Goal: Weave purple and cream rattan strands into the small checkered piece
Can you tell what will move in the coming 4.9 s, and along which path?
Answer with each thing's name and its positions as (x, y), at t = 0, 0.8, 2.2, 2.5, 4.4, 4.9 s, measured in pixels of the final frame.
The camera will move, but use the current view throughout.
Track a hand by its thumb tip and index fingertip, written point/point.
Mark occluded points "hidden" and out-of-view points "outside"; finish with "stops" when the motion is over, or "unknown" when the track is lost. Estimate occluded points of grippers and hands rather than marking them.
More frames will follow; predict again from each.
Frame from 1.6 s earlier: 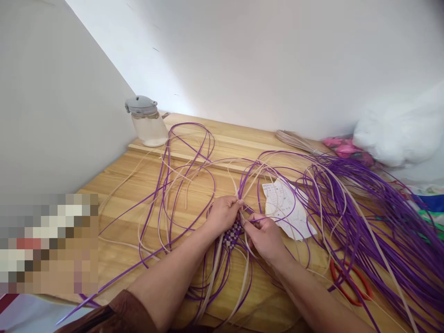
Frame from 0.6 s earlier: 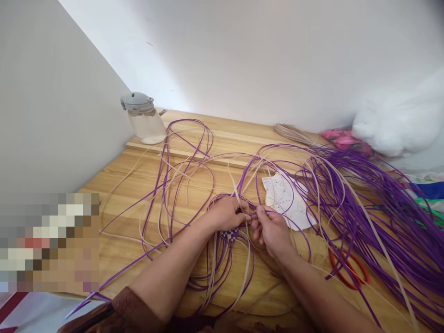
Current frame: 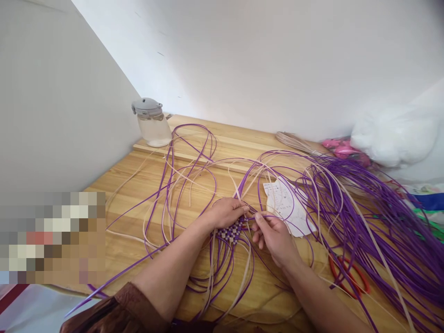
purple and cream checkered weaving with trailing strands: (231, 231) (231, 234) (231, 233) (233, 235) (236, 242) (237, 243)
left hand: (251, 208)/(252, 217) (252, 219)/(251, 222) (253, 219)/(249, 221) (251, 217)/(248, 220) (246, 237)/(255, 222) (246, 228)/(250, 232)

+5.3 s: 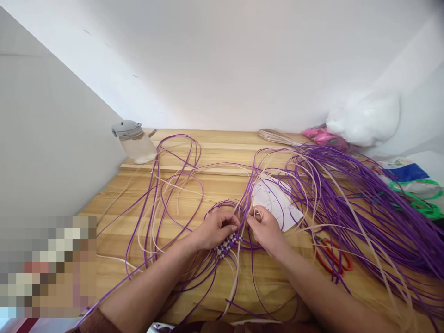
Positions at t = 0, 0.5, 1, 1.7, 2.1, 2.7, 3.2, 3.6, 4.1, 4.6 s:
purple and cream checkered weaving with trailing strands: (228, 243) (223, 235) (222, 241) (220, 242) (219, 242) (216, 244) (214, 244) stops
left hand: (237, 227)/(239, 230) (230, 228)/(229, 225) (232, 242)/(233, 222) (229, 221)/(228, 228) (232, 228)/(225, 232) (228, 229)/(223, 231) (227, 227)/(223, 230) stops
right hand: (247, 214)/(248, 218) (239, 211)/(234, 202) (247, 214)/(239, 211) (234, 229)/(225, 219) (225, 235)/(219, 220) (239, 220)/(227, 206) (234, 224)/(230, 224) (233, 227)/(229, 229) (227, 249)/(227, 252) (231, 226)/(226, 226)

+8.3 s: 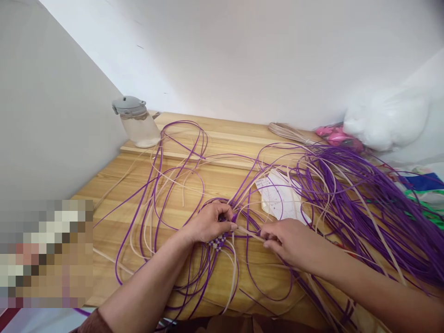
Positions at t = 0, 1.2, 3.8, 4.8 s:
right hand: (267, 240)/(265, 244) (244, 253)/(239, 261) (226, 214)/(233, 214) (231, 209)/(231, 216)

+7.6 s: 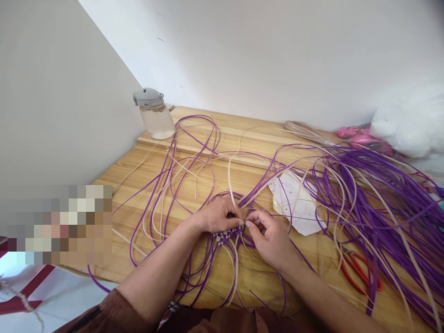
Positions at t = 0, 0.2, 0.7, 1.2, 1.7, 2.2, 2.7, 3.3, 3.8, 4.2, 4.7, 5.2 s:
purple and cream checkered weaving with trailing strands: (226, 235) (226, 235) (225, 232) (227, 230) (227, 230) (227, 233) (227, 234) (229, 232) (227, 232) (229, 228) (227, 225) (225, 226)
left hand: (245, 223)/(242, 228) (244, 221)/(242, 225) (243, 218)/(243, 223) (243, 212)/(243, 218) (244, 211)/(240, 219) (246, 218)/(242, 220) (247, 215)/(242, 218) (249, 216)/(243, 219) (250, 222)/(244, 223) (244, 199)/(244, 212) (241, 198)/(235, 209) (230, 182)/(232, 197)
right hand: (249, 222)/(247, 223) (250, 224)/(247, 221) (236, 240)/(228, 240) (235, 236)/(233, 229) (232, 238)/(227, 240) (238, 238)/(231, 239) (236, 233)/(235, 238) (248, 221)/(248, 224) (272, 179)/(279, 189) (249, 212)/(253, 218) (238, 216)/(245, 223) (236, 220)/(243, 224)

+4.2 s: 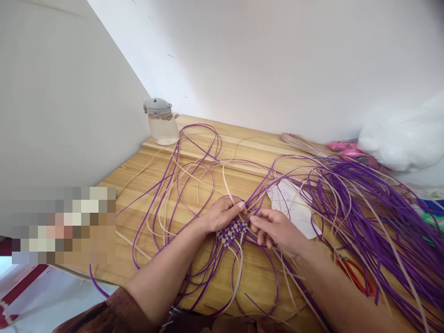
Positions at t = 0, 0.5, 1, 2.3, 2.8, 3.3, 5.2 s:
purple and cream checkered weaving with trailing strands: (231, 231) (229, 229) (227, 230) (229, 240) (231, 238) (232, 234) (236, 199)
left hand: (246, 204)/(245, 216) (243, 203)/(236, 214) (233, 188)/(233, 202) (252, 234)/(243, 235) (252, 222)/(241, 231) unknown
right hand: (250, 217)/(254, 223) (240, 221)/(246, 228) (237, 225)/(244, 229) (260, 242)/(267, 253) (254, 217)/(251, 219) (274, 209)/(274, 216) unknown

